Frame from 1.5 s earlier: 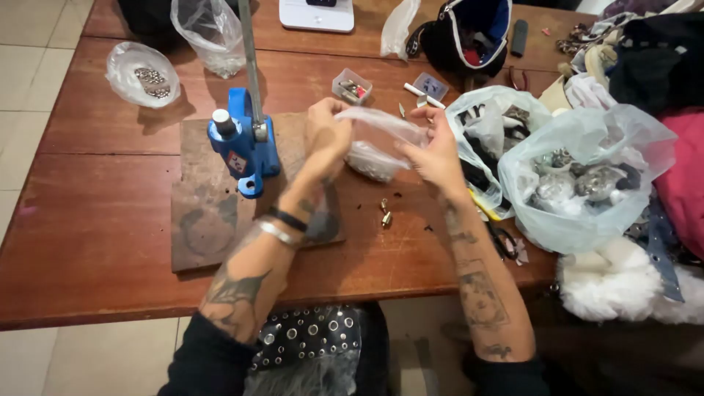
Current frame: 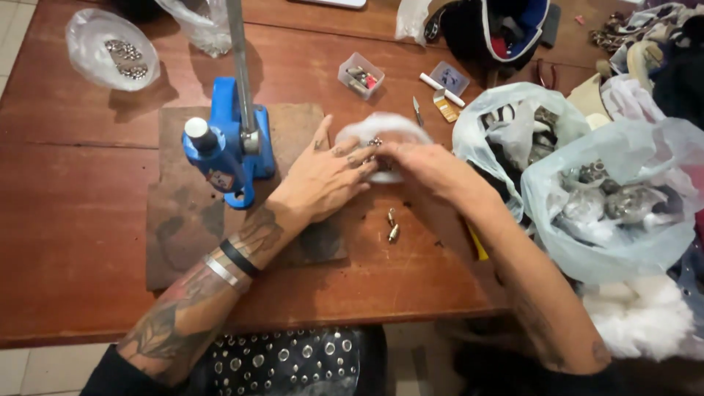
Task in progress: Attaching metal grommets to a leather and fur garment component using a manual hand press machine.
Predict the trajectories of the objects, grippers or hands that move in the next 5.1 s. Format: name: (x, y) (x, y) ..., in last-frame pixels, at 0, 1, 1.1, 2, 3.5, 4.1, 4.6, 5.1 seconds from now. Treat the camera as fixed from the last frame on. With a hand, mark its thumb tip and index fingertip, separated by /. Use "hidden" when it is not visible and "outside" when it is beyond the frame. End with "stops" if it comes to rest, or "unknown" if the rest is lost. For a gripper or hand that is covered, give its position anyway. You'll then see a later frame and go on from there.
short metal press die: (391, 218) (391, 218) (391, 218) hidden hidden hidden (276, 273) (249, 229)
long metal press die: (394, 233) (394, 233) (394, 233) (394, 233) hidden hidden (277, 282) (332, 220)
left hand: (365, 187)/(372, 164) (351, 199)/(357, 186) (337, 209)/(343, 198) outside (90, 205)/(82, 192) (80, 221)/(68, 209) (249, 309)/(259, 284) (218, 245)/(222, 230)
right hand: (400, 166)/(378, 148) (422, 156)/(435, 145) (443, 161)/(456, 159) (429, 258)/(444, 244) (285, 235)/(284, 196) (372, 233)/(395, 207) (257, 309)/(286, 281) (322, 239)/(334, 217)

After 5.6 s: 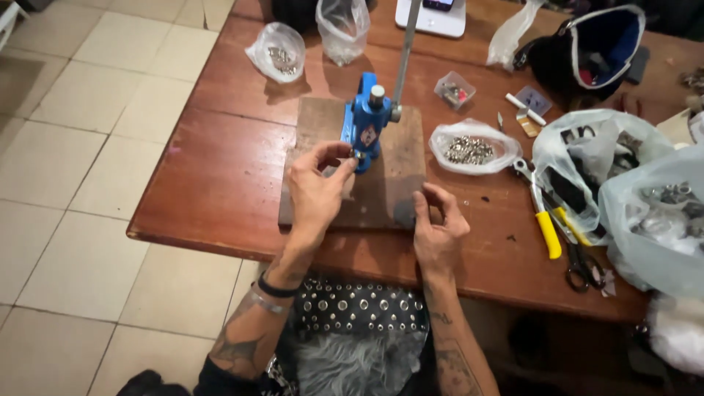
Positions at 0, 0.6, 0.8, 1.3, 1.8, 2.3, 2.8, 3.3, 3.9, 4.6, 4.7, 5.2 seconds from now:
left hand: (353, 161)/(348, 148) (362, 157)/(345, 131) (362, 158)/(342, 129) (367, 162)/(342, 138) (363, 161)/(341, 141) (344, 176)/(337, 145) (332, 177)/(327, 150) (320, 175)/(316, 151) (334, 174)/(327, 150) (337, 162)/(337, 138) stops
right hand: (418, 194)/(427, 185) (414, 194)/(424, 184) (385, 176)/(398, 151) (356, 170)/(373, 140) (359, 166)/(379, 148) (361, 162)/(390, 149) (352, 162)/(381, 142) (356, 158)/(379, 135) (352, 160)/(388, 138) (360, 156)/(388, 137) (362, 154)/(387, 137) (368, 157)/(391, 138)

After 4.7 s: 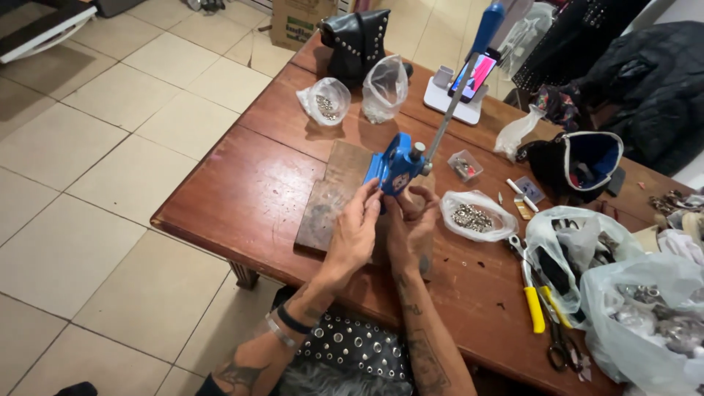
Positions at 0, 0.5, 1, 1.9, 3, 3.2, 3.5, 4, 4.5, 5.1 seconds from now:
left hand: (374, 200)/(375, 180) (375, 198)/(377, 182) (374, 199)/(376, 185) (346, 205)/(353, 192) (359, 188)/(362, 169) (373, 188)/(367, 162) (366, 188)/(368, 170) (366, 190)/(364, 167) (363, 188)/(364, 172) (361, 182)/(359, 161)
right hand: (390, 199)/(414, 189) (396, 202)/(417, 190) (388, 204)/(418, 194) (390, 201)/(408, 183) (414, 206)/(423, 184) (419, 212)/(429, 189) (421, 214)/(431, 191) (409, 212)/(425, 190) (413, 207)/(427, 184) (414, 202)/(424, 180)

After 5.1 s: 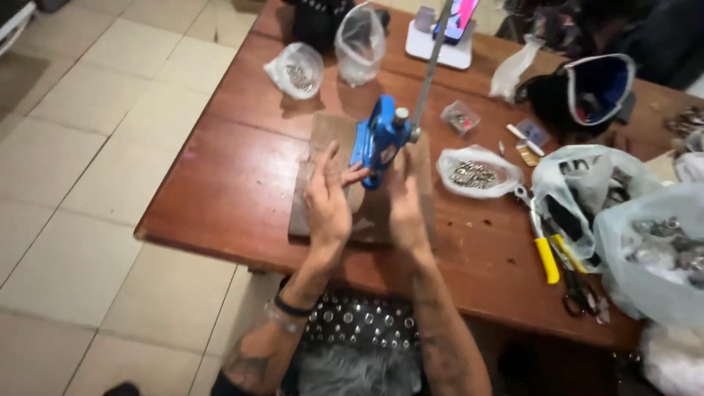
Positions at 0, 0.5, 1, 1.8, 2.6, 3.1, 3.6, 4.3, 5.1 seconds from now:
left hand: (333, 153)/(328, 129) (380, 177)/(361, 143) (371, 176)/(366, 144) (382, 164)/(366, 126) (365, 180)/(319, 125) (229, 277)/(206, 262) (224, 273)/(206, 260) (225, 275)/(211, 261) (203, 294)/(190, 281)
right hand: (396, 166)/(406, 137) (473, 212)/(461, 199) (472, 214)/(457, 202) (465, 213)/(448, 202) (477, 219)/(464, 209) (486, 166)/(481, 152) (468, 169)/(464, 155) (456, 161)/(470, 148) (375, 171)/(395, 143)

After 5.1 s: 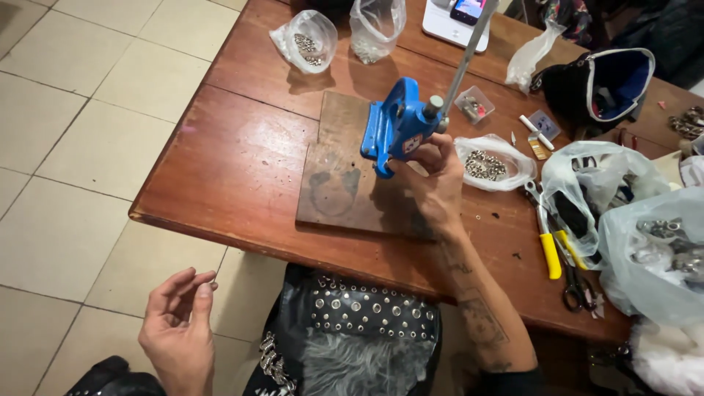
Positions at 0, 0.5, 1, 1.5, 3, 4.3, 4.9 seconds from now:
studded black leather and grey fur piece: (363, 339) (363, 339) (361, 360) (364, 357) (347, 343) outside (375, 345)
left hand: (204, 287)/(190, 273) (199, 291)/(181, 275) (324, 328)/(326, 307) outside/(269, 384) (373, 223)/(398, 196) outside (390, 256)/(379, 253)
right hand: (391, 166)/(415, 138) (469, 215)/(483, 208) (434, 337)/(439, 318) (381, 321)/(373, 302) outside/(426, 367) outside (419, 259)/(416, 264)

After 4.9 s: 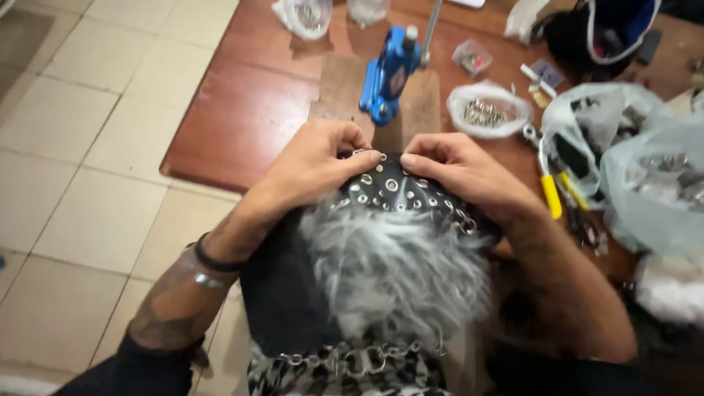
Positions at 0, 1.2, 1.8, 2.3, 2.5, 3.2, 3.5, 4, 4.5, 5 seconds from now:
studded black leather and grey fur piece: (374, 264) (363, 168) (362, 173) (363, 172) (363, 173) (342, 204) (279, 273) (377, 304) (384, 292) (373, 243)
left hand: (377, 160)/(369, 162) (370, 94)/(357, 95) (374, 95)/(360, 97) (375, 97)/(359, 98) (376, 97)/(360, 99) (338, 162)/(320, 157) (270, 225)/(240, 237) (398, 267)/(403, 238) (373, 229)/(372, 218) (374, 142)/(364, 139)
right hand: (406, 169)/(405, 177) (398, 117)/(395, 134) (401, 117)/(397, 128) (400, 112)/(396, 126) (401, 114)/(396, 126) (371, 155)/(374, 149) (300, 178)/(310, 159) (405, 254)/(395, 237) (423, 231)/(422, 229) (422, 138)/(410, 150)

